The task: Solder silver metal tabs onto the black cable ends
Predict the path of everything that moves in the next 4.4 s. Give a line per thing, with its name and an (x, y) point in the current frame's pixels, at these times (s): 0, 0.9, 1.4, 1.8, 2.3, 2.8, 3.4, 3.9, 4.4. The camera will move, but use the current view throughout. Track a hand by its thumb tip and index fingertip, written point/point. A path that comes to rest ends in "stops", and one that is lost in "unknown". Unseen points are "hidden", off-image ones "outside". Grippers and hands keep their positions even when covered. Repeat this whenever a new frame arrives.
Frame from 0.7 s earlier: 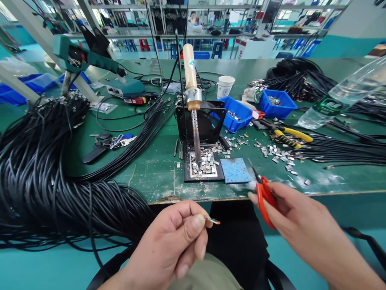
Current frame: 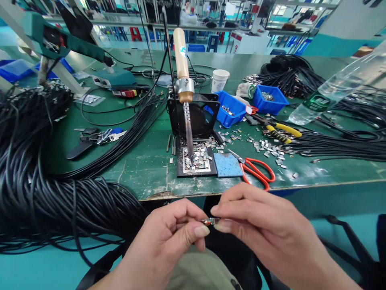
black cable with stripped end: (204, 222) (200, 216) (202, 215) (203, 215) (203, 213) (205, 213) (206, 214) (203, 217) (201, 219)
small silver metal tab: (213, 221) (207, 214) (207, 214) (207, 213) (208, 213) (210, 213) (210, 212) (210, 218) (206, 220)
left hand: (210, 222)/(209, 233) (202, 216)/(204, 225) (205, 216)/(202, 224) (205, 213)/(205, 224) (205, 211)/(204, 225) (208, 211)/(207, 224) (205, 211)/(204, 223) (201, 215)/(204, 224) (200, 217)/(204, 228)
right hand: (222, 219)/(210, 219) (211, 209)/(212, 226) (209, 206)/(212, 225) (210, 207)/(213, 225) (211, 208)/(216, 226) (212, 207)/(218, 225) (212, 205)/(218, 224) (218, 218)/(207, 220) (219, 223)/(211, 229)

